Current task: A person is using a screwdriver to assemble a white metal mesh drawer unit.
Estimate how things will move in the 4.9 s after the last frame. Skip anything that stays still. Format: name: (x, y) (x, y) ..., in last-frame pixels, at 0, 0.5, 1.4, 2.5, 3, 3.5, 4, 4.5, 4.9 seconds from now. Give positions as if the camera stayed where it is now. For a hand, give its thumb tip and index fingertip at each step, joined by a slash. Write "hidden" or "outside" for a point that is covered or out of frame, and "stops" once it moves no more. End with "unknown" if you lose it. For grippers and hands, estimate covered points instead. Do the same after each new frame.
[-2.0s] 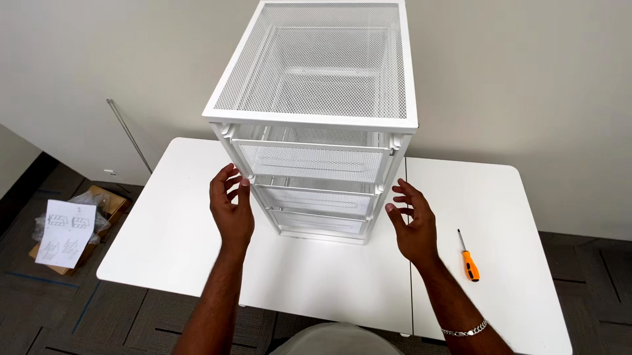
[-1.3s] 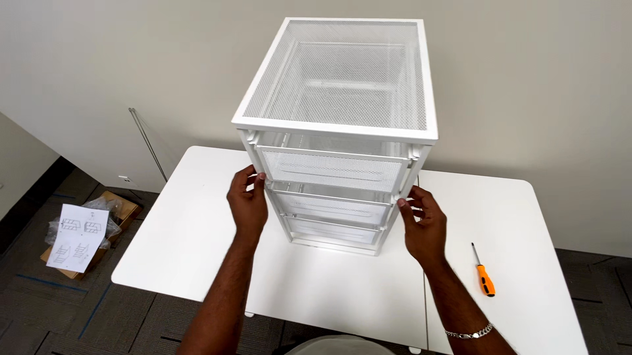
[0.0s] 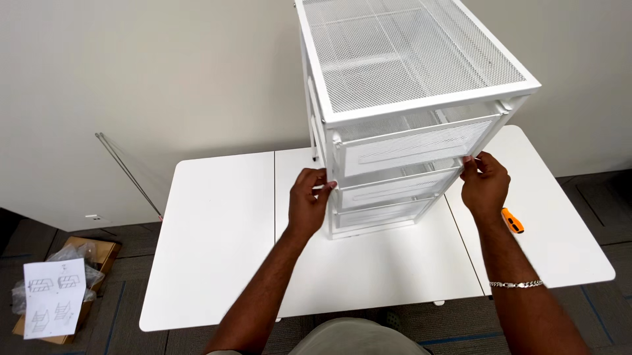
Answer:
orange-handled screwdriver: (509, 217) (509, 217) (509, 217) (509, 217) (509, 217) (507, 218) (521, 207) (587, 206) (630, 204)
left hand: (334, 182)/(330, 174) (350, 197)/(354, 192) (297, 78)/(298, 70) (312, 163)/(300, 158) (320, 173)/(303, 162) (529, 146)/(537, 142) (524, 118)/(527, 109) (525, 122)/(522, 105) (548, 155)/(546, 132)
right hand: (471, 159)/(469, 153) (483, 152)/(477, 148) (483, 158)/(486, 151) (448, 119)/(449, 116) (482, 142)/(485, 140) (504, 226)/(509, 225) (515, 214)/(512, 212) (578, 217)/(573, 207) (615, 215)/(605, 201)

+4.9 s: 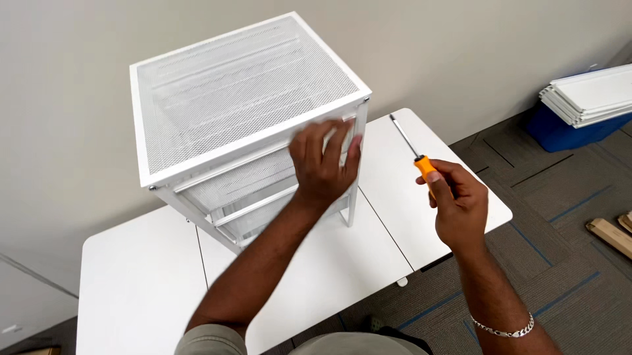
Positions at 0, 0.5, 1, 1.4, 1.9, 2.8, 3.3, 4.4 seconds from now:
orange-handled screwdriver: (423, 163) (429, 150) (447, 150) (416, 143) (407, 140) (406, 129) (389, 133) (399, 139)
left hand: (361, 139)/(351, 121) (366, 127)/(343, 114) (352, 100)/(352, 106) (355, 100)/(357, 107) (354, 99)/(362, 115) (351, 99)/(356, 109) (355, 103)/(351, 104) (377, 104)/(351, 96)
right hand: (432, 172)/(426, 162) (434, 157)/(417, 151) (430, 164)/(425, 145) (422, 155)/(410, 138) (418, 150)/(406, 137) (409, 135)/(414, 140) (403, 145)/(398, 126) (405, 146)/(402, 132)

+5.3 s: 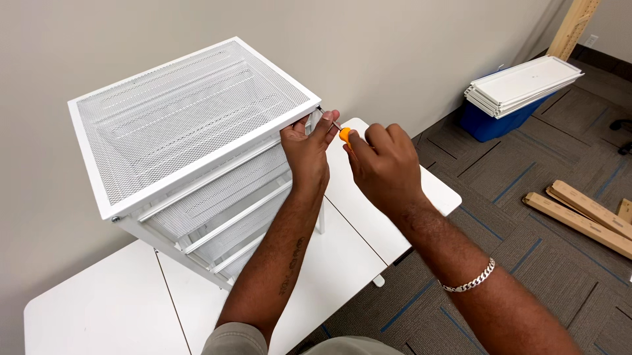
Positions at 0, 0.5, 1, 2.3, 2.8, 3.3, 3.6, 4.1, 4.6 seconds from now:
orange-handled screwdriver: (347, 135) (360, 131) (354, 136) (353, 135) (353, 134) (349, 129) (352, 134) stops
left hand: (332, 112)/(305, 105) (333, 111)/(306, 105) (330, 112)/(303, 105) (308, 99)/(303, 104) stops
right hand: (349, 142)/(353, 136) (363, 139)/(370, 128) (368, 139)/(372, 140) (365, 136)/(368, 147) (356, 133)/(374, 138) (350, 138)/(360, 129) (366, 126)/(376, 156) (362, 139)/(363, 139) (356, 136)/(367, 147)

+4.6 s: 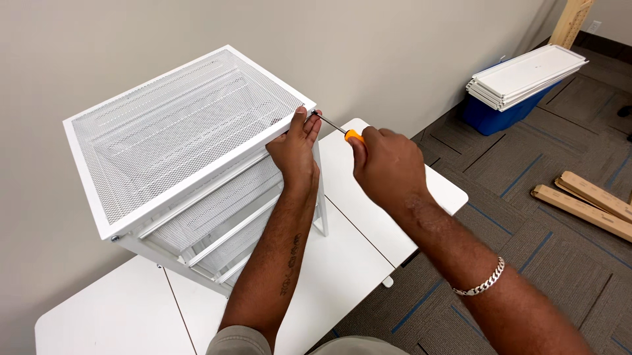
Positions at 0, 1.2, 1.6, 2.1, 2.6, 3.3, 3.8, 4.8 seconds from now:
right hand: (354, 141)/(366, 151) (350, 136)/(350, 133) (345, 144)/(366, 156) (343, 149)/(362, 139) (341, 147)/(366, 138) (353, 141)/(367, 140) (348, 147)/(364, 151) (360, 138)/(359, 147)

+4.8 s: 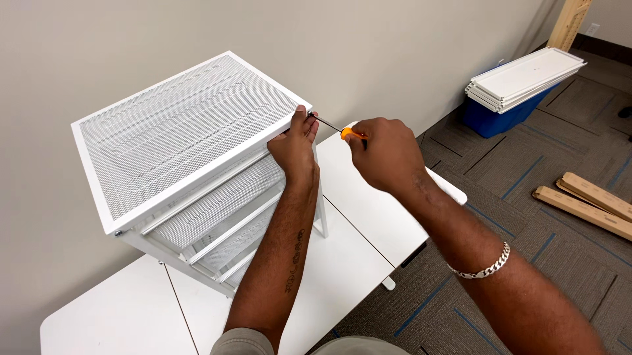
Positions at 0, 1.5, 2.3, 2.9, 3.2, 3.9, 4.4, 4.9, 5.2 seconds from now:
orange-handled screwdriver: (348, 134) (343, 137) (343, 139) (343, 141) (354, 146) (381, 172) (447, 210) (432, 219) (425, 201)
small metal screw: (311, 114) (310, 114) (311, 117) (313, 117) (315, 116) (330, 145) (378, 181) (372, 197) (368, 190)
left hand: (304, 106)/(301, 113) (307, 107)/(300, 114) (310, 110)/(300, 112) (311, 112)/(298, 113) (316, 115)/(298, 110) (327, 146)/(295, 141) (378, 184)/(369, 176) (373, 201)/(369, 195) (366, 195)/(362, 184)
right hand: (356, 138)/(354, 147) (346, 146)/(353, 130) (346, 147)/(357, 153) (335, 147)/(352, 141) (350, 150)/(363, 150) (376, 178)/(380, 182) (434, 220)/(442, 223) (426, 226)/(432, 230) (420, 207)/(425, 210)

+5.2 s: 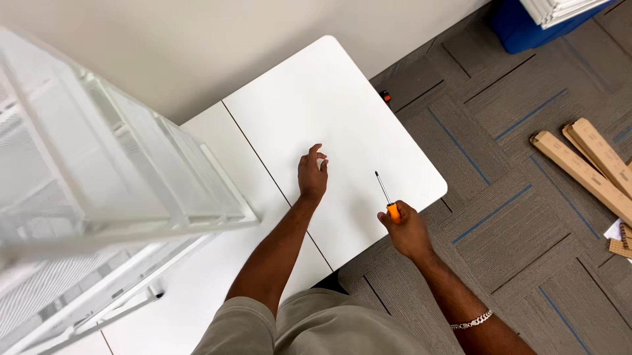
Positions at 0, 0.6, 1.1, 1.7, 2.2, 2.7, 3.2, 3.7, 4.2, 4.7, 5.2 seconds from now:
orange-handled screwdriver: (391, 207) (377, 193) (332, 253) outside outside outside outside outside outside outside outside
left hand: (324, 163)/(321, 148) (314, 166)/(308, 151) (205, 275)/(195, 270) outside outside outside outside outside outside outside outside
right hand: (382, 215)/(388, 220) (375, 199)/(376, 207) (339, 264)/(336, 254) outside outside outside outside outside outside outside outside

